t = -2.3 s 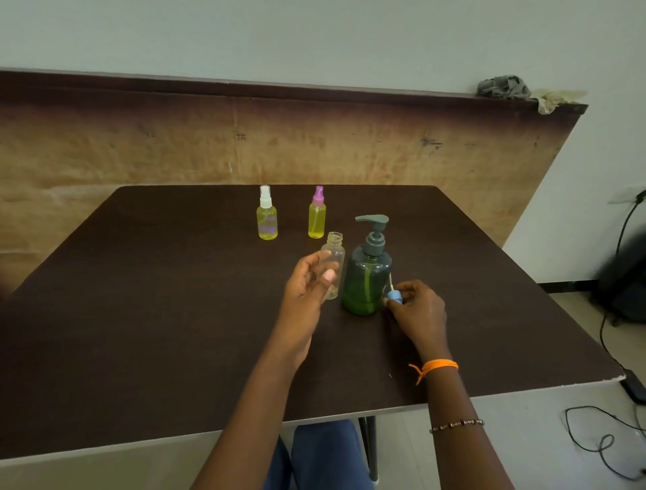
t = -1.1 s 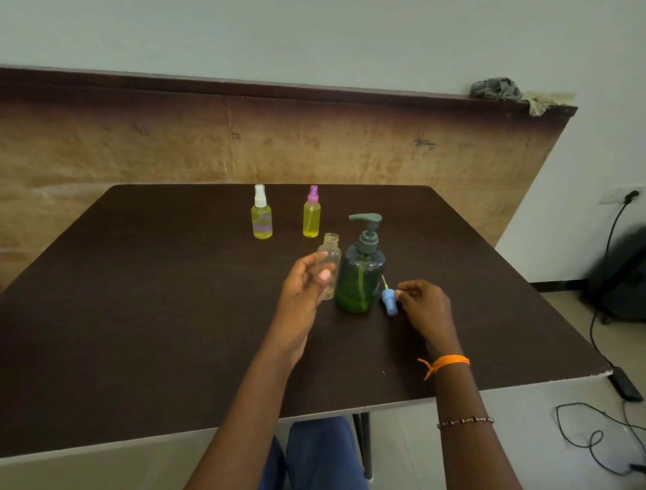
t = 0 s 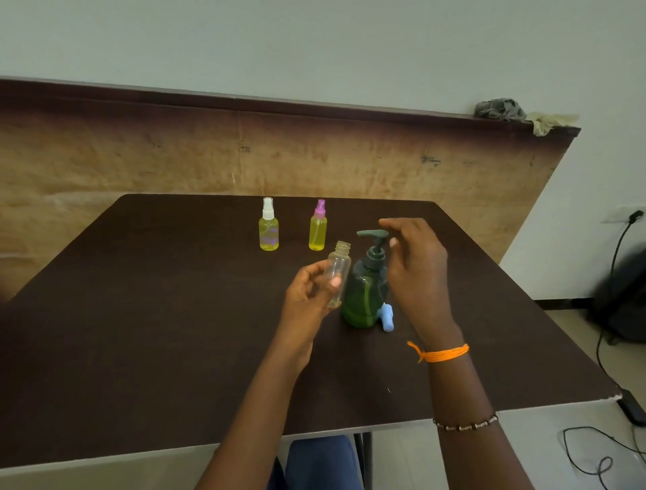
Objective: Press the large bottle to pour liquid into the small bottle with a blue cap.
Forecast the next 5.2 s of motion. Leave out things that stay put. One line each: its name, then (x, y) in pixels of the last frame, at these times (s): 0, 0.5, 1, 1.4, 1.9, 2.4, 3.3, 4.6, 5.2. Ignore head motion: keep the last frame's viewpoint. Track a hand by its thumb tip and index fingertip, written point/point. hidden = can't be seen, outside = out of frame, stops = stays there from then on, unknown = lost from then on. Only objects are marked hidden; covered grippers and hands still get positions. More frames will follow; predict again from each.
small clear plastic bottle: (337, 274) (341, 256) (336, 252) (336, 250) (338, 252) (340, 254) (340, 253) (342, 255) (345, 257)
left hand: (341, 276)/(336, 261) (343, 268)/(339, 244) (327, 259)/(323, 250) (323, 253)/(320, 244) (321, 255)/(322, 246) (325, 257)/(325, 250) (325, 257)/(326, 253) (327, 259)/(332, 256) (331, 262)/(335, 262)
right hand: (401, 241)/(384, 221) (385, 244)/(370, 226) (378, 247)/(368, 232) (387, 242)/(373, 226) (385, 241)/(371, 231) (385, 248)/(374, 231) (387, 240)/(371, 231) (384, 237)/(372, 233) (396, 238)/(378, 228)

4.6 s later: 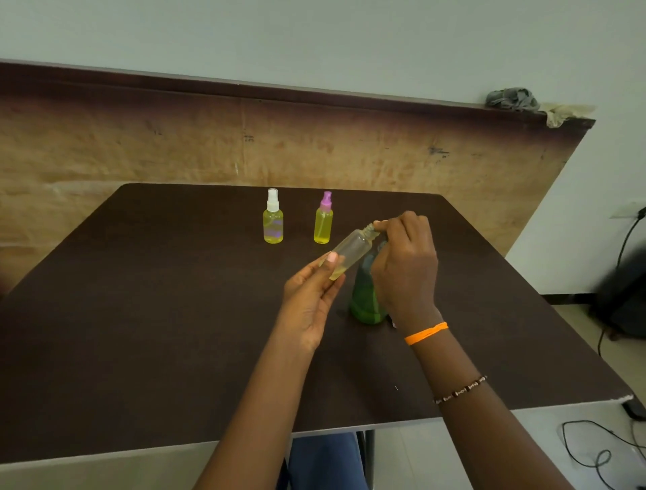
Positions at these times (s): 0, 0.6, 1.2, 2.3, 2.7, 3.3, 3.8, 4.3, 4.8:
right hand: (395, 232)/(382, 227) (408, 234)/(389, 223) (405, 225)/(383, 235) (404, 225)/(386, 233) (402, 230)/(386, 233) (397, 224)/(385, 233) (399, 226)/(384, 230) (397, 225)/(383, 228) (410, 226)/(388, 223)

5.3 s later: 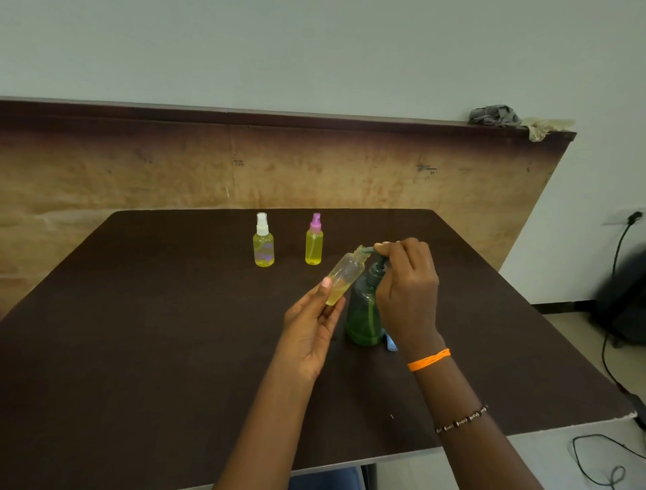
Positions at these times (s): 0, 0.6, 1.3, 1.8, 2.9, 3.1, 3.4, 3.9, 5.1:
right hand: (401, 255)/(382, 248) (399, 248)/(383, 261) (384, 254)/(379, 256) (378, 258)/(377, 260) (400, 252)/(382, 260) (395, 251)/(378, 255) (401, 247)/(381, 259) (395, 249)/(380, 259) (396, 246)/(382, 249)

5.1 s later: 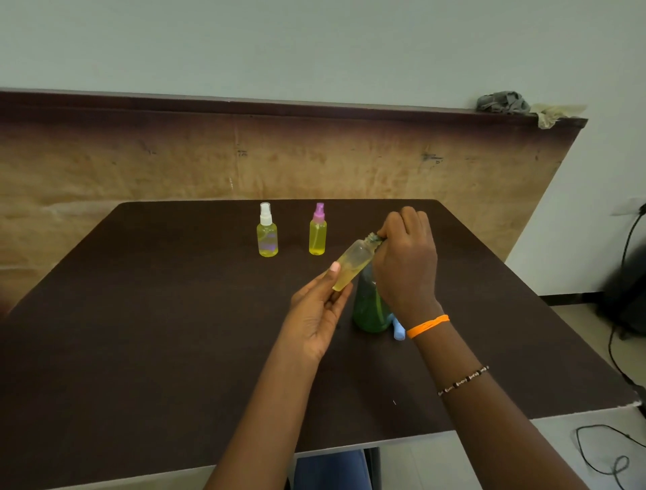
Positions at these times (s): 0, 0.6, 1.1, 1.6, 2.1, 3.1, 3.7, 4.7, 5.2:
right hand: (400, 234)/(385, 238) (396, 241)/(385, 249) (397, 243)/(387, 252) (397, 243)/(387, 252) (399, 239)/(387, 245) (397, 240)/(385, 246) (397, 239)/(385, 241) stops

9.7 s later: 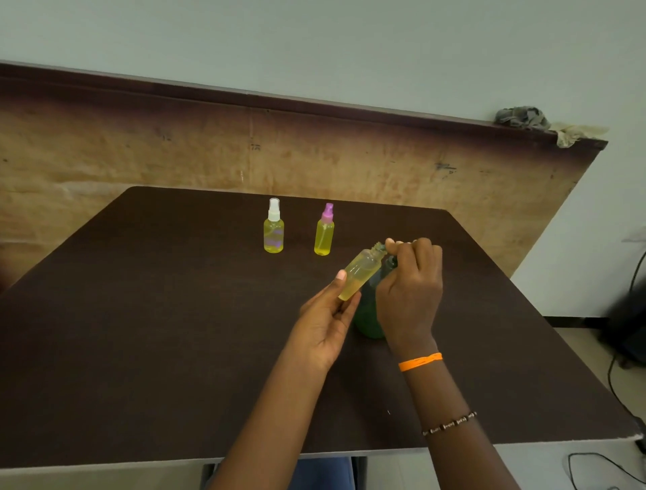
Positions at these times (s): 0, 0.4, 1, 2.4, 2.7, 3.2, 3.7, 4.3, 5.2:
right hand: (405, 247)/(392, 254) (402, 247)/(393, 250) (405, 249)/(394, 251) (412, 244)/(396, 251) (407, 245)/(396, 244) (406, 247)/(397, 241) (404, 245)/(396, 238) (406, 246)/(395, 249) (416, 238)/(407, 236)

